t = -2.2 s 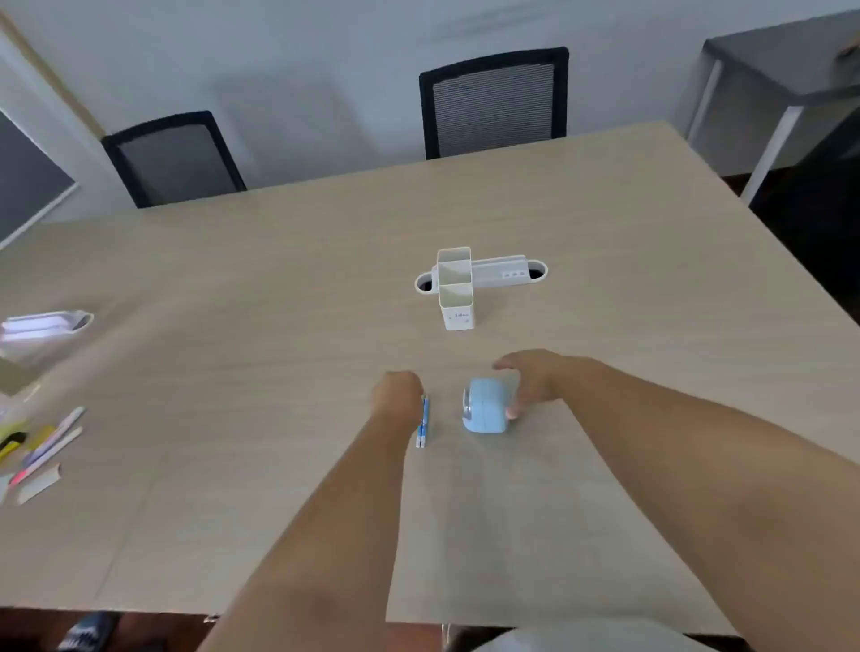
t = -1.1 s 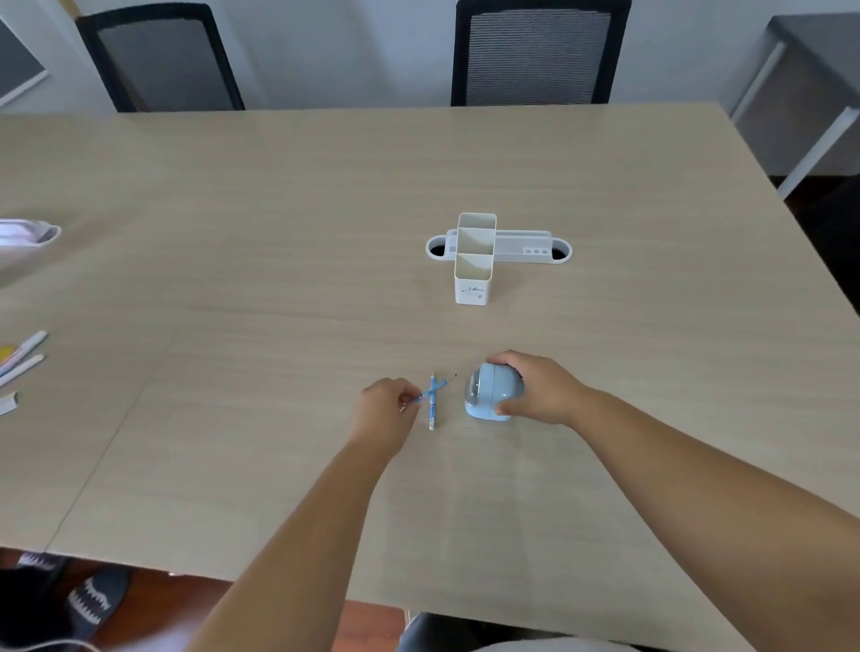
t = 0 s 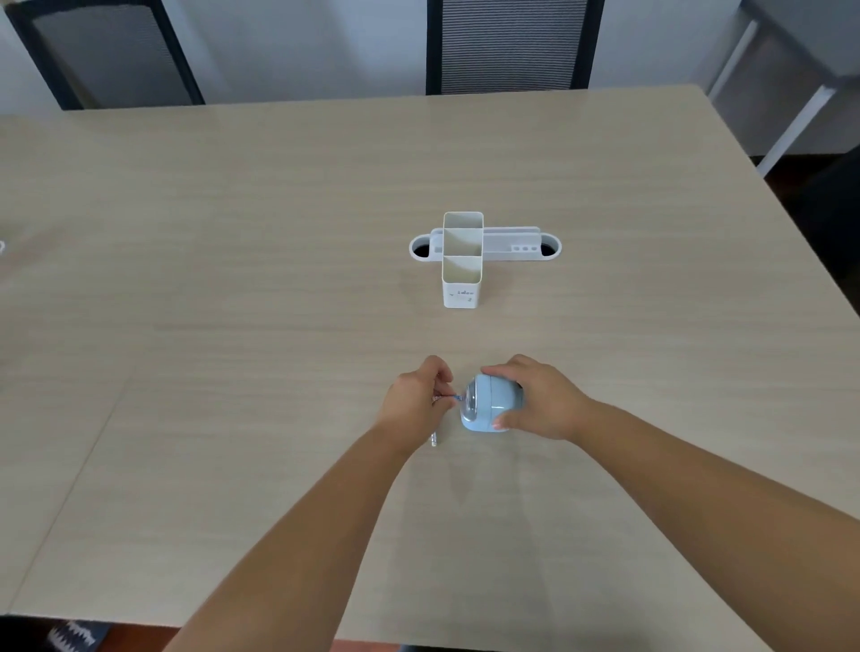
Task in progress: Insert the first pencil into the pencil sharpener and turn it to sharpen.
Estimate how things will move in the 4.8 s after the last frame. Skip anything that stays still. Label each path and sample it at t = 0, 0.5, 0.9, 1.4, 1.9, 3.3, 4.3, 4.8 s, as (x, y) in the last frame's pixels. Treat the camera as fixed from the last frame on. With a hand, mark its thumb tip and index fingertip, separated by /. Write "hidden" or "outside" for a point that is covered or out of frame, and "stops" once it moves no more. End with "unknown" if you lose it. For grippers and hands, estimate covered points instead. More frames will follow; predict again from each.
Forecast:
left hand: (449, 400)/(446, 383) (506, 446)/(514, 361) (508, 433)/(501, 378) (507, 428)/(502, 377) stops
right hand: (494, 422)/(482, 367) (540, 426)/(533, 396) (533, 427)/(533, 427) (536, 418)/(538, 421) (540, 450)/(547, 452) (536, 375)/(538, 377) (545, 441)/(547, 443) (540, 436)/(546, 440)

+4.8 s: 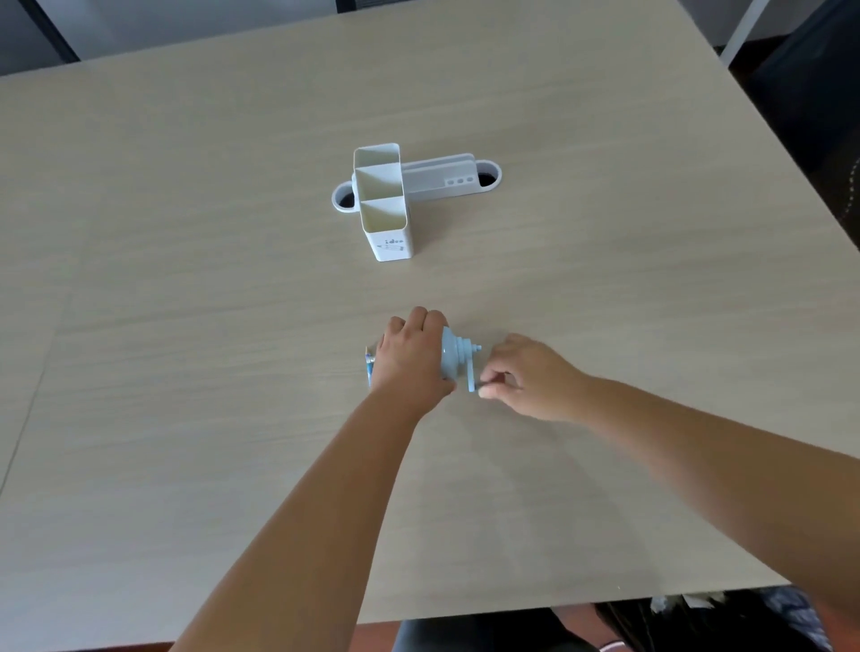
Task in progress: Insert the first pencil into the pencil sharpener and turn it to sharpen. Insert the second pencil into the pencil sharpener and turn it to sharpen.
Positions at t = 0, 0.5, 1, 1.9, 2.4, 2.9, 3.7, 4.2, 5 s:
blue pencil: (371, 359) (371, 359) (371, 359) (390, 359) (328, 388) (334, 391) stops
blue pencil: (370, 372) (370, 372) (370, 372) (370, 372) (370, 372) (370, 372) (363, 378) (360, 367) (390, 366)
light blue crank pencil sharpener: (439, 354) (441, 353) (440, 354) (426, 364) (425, 365) (425, 365) (430, 361) stops
left hand: (452, 383)/(440, 331) (454, 380)/(441, 329) (453, 383)/(441, 328) (381, 373)/(381, 364) (326, 415)/(326, 411) (350, 413)/(328, 415) (335, 396)/(343, 389) (335, 370)/(343, 366) (386, 367)/(392, 364)
right hand: (483, 389)/(492, 392) (485, 390)/(492, 392) (480, 378)/(482, 373) (415, 370)/(398, 339) (416, 372)/(399, 341) (413, 374)/(398, 340) (434, 371)/(419, 325) stops

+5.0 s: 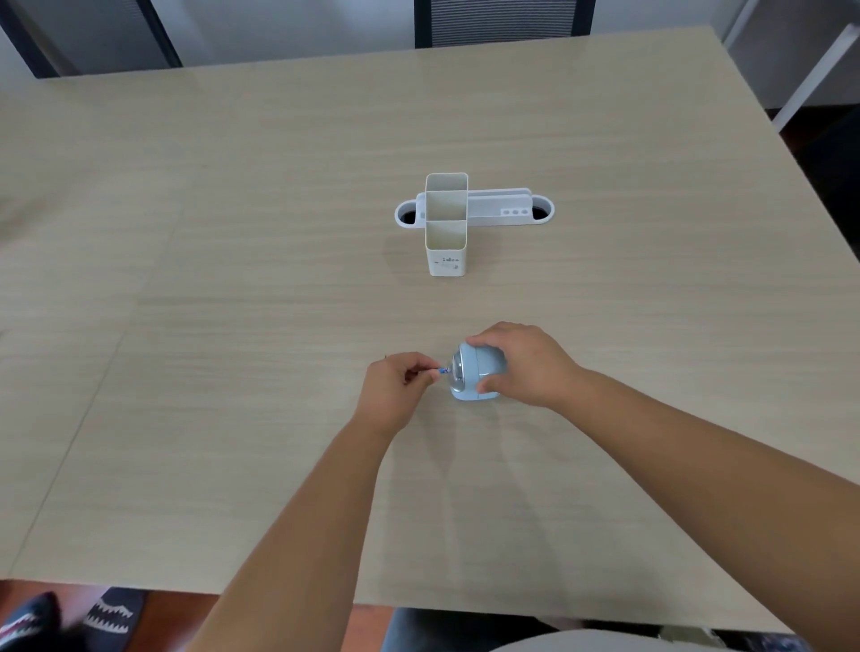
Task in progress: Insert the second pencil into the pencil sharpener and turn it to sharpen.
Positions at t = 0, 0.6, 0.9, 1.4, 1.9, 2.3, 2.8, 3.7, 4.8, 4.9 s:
left hand: (436, 371)/(442, 370) (509, 412)/(497, 323) (500, 395)/(490, 343) (497, 397)/(490, 344) stops
right hand: (479, 382)/(469, 337) (534, 400)/(529, 377) (524, 406)/(522, 396) (529, 391)/(526, 393) (535, 408)/(533, 407) (534, 410)/(532, 412) (531, 349)/(533, 350) (529, 338)/(526, 340) (534, 387)/(531, 382) (529, 341)/(530, 340)

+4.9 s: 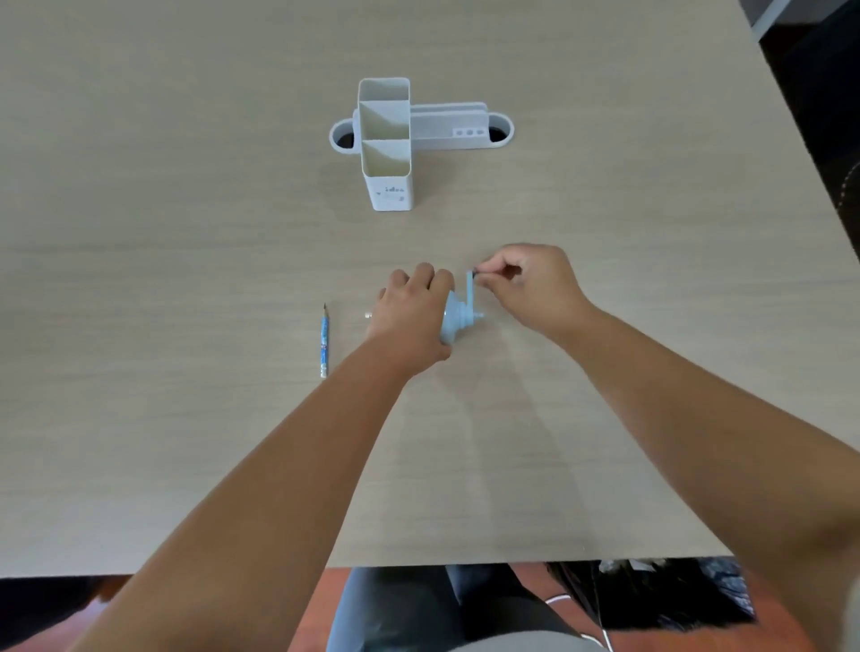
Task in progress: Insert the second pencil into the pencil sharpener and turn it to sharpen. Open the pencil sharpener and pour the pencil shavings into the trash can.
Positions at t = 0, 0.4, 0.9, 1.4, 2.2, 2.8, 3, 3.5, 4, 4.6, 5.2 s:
blue pencil: (370, 316) (370, 316) (370, 316) (370, 316) (370, 316) (379, 323) (333, 332) (332, 341) (324, 341) (325, 347) (339, 343)
light blue crank pencil sharpener: (441, 316) (442, 316) (442, 316) (443, 316) (432, 321) (426, 326) (426, 324) (423, 329) (424, 329) (424, 331) (439, 326)
left hand: (445, 348)/(442, 290) (446, 349)/(443, 290) (449, 349)/(444, 291) (447, 347)/(445, 291) (365, 303)/(364, 276) (356, 329)/(356, 331) (307, 358)/(310, 354) (341, 363)/(318, 353) (334, 364)/(327, 354) (324, 342)/(307, 337) (437, 310)/(441, 280)
right hand: (482, 281)/(482, 281) (479, 278)/(477, 275) (483, 294)/(481, 296) (481, 287)/(476, 283) (482, 291)/(469, 272) (422, 329)/(408, 297) (423, 327)/(408, 298) (422, 329)/(408, 297) (423, 330)/(408, 300) (423, 333)/(407, 296) (466, 357)/(458, 338)

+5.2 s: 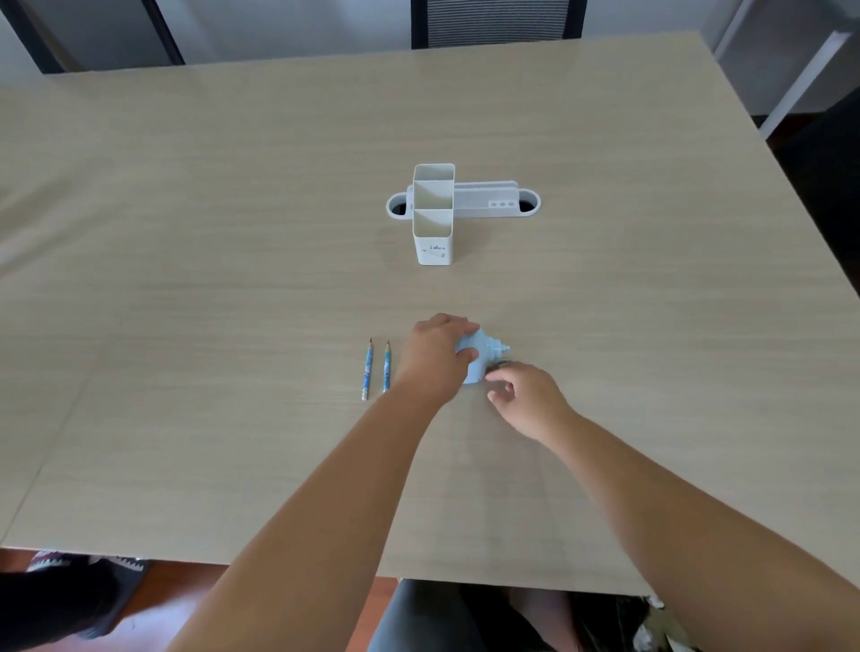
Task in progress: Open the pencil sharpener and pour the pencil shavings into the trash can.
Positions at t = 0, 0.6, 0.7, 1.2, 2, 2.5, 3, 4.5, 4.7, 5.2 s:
translucent blue shavings drawer: hidden (484, 373) (487, 372) (541, 384) outside outside outside outside outside outside
left hand: (469, 344)/(473, 320) (469, 345)/(474, 321) (469, 345)/(474, 320) (478, 350)/(479, 328) (854, 587)/outside (855, 638)/outside (848, 624)/outside (840, 623)/outside stops
right hand: (493, 389)/(487, 373) (478, 386)/(478, 355) (481, 384)/(480, 354) (558, 415)/(557, 366) outside outside outside outside outside outside

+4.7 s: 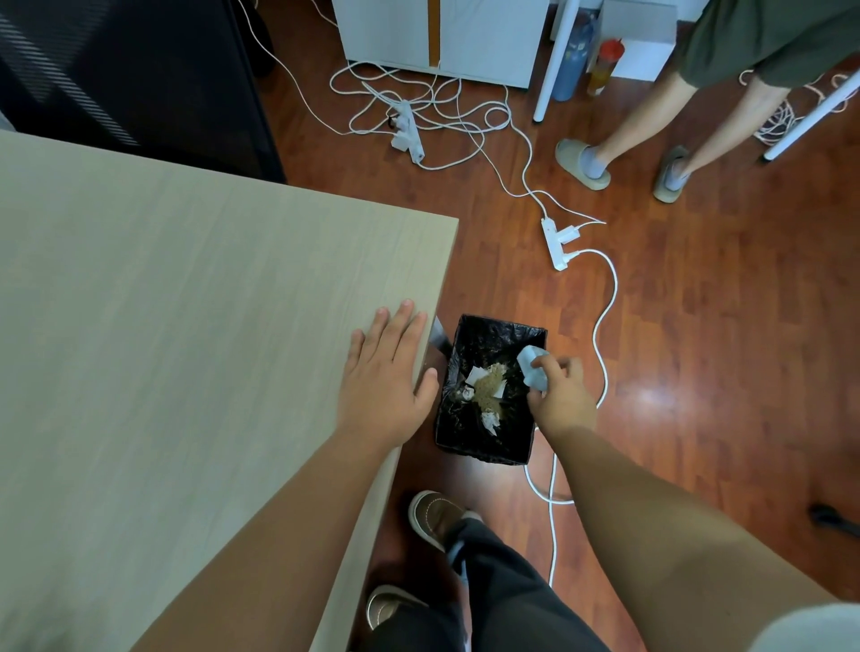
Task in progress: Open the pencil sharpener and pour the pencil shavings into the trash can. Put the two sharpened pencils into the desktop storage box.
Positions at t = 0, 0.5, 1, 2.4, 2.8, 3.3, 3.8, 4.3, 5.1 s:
translucent blue shavings drawer: (533, 367) (527, 371) (531, 367) (351, 344) (164, 516) outside outside hidden hidden
left hand: (428, 368)/(417, 310) (428, 366)/(418, 310) (428, 366)/(418, 310) (242, 470)/(210, 403) outside/(19, 616) outside outside outside outside
right hand: (537, 396)/(530, 374) (541, 399)/(526, 378) (548, 394)/(533, 372) (371, 321)/(360, 327) (170, 480)/(171, 489) (37, 626)/(42, 623) outside outside outside

